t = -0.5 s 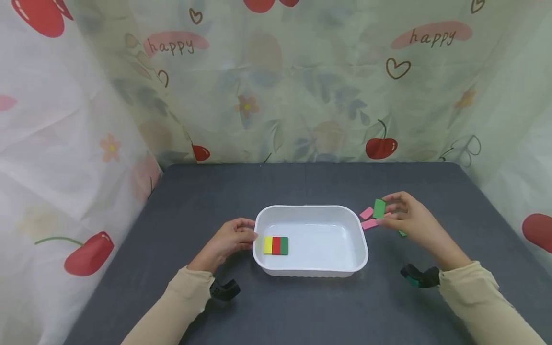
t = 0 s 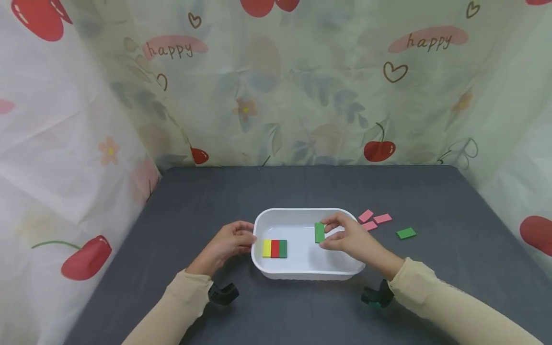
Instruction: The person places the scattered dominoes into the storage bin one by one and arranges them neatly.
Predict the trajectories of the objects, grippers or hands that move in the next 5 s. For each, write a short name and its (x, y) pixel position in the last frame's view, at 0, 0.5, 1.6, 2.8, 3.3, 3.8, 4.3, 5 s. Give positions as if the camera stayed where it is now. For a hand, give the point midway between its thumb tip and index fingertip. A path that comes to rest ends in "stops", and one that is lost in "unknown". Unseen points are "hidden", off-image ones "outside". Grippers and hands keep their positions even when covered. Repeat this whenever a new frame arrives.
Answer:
green domino: (319, 233) (308, 246) (303, 249) (303, 249) (301, 249) (295, 249) stops
right hand: (320, 230) (309, 244) (304, 249) (307, 247) (304, 247) (298, 246) (296, 246) (310, 218)

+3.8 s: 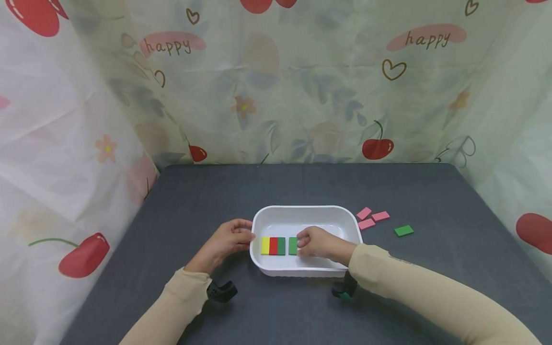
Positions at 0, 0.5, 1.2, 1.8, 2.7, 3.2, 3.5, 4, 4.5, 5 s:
green domino: (404, 230) (404, 230) (404, 230) (404, 230) (403, 231) (401, 228) (401, 228) (402, 232) (402, 232) (399, 212)
right hand: (297, 243) (294, 244) (308, 215) (390, 185) (395, 229) (395, 230) (397, 230) (401, 233) (397, 232) (391, 213)

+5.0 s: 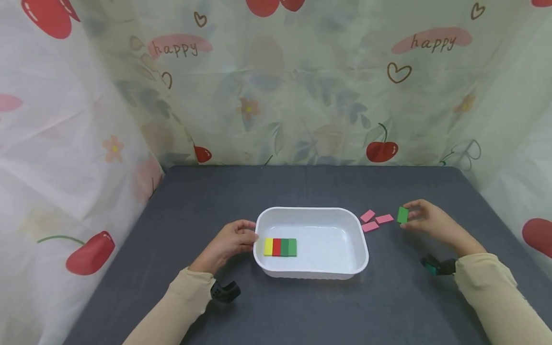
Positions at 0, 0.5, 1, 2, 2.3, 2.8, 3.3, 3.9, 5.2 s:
green domino: (403, 215) (362, 208) (326, 232) (314, 247) (313, 247) (311, 247) (312, 247) (312, 247) (301, 247)
right hand: (395, 215) (359, 207) (326, 227) (313, 245) (312, 245) (311, 244) (312, 245) (315, 245) (306, 247)

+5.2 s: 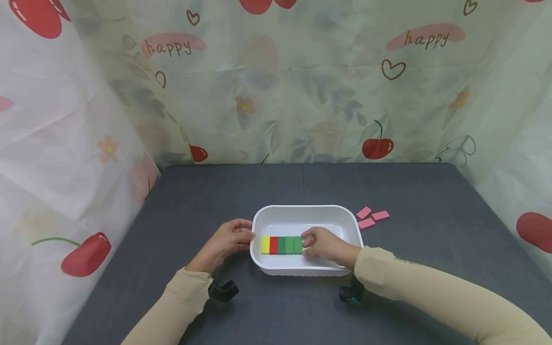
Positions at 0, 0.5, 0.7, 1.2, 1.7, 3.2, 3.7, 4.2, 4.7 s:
pink domino: (380, 215) (380, 215) (380, 215) (380, 215) (379, 216) (383, 218) (384, 219) (386, 204) (363, 194)
right hand: (302, 244) (303, 237) (312, 210) (365, 185) (374, 207) (383, 219) (379, 219) (379, 204) (358, 194)

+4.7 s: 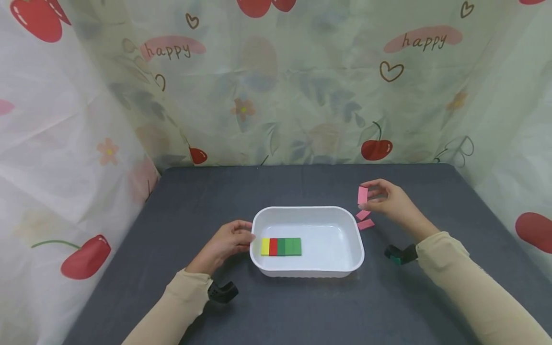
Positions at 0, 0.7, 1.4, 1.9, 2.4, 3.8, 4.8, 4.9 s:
pink domino: (362, 196) (325, 225) (314, 241) (310, 245) (310, 246) (308, 245) stops
right hand: (357, 195) (321, 223) (312, 239) (310, 243) (309, 244) (310, 244) (309, 228) (313, 217)

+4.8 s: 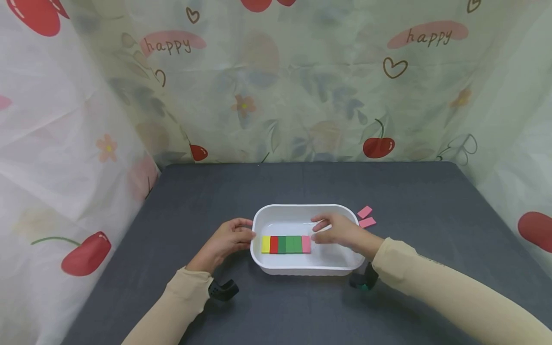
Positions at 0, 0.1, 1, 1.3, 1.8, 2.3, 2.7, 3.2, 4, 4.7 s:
pink domino: (367, 222) (367, 222) (367, 222) (367, 222) (367, 222) (367, 225) (366, 231) (366, 231) (368, 204) (326, 226)
right hand: (310, 227) (314, 215) (367, 201) (367, 212) (367, 219) (368, 225) (370, 236) (362, 228) (364, 203) (324, 222)

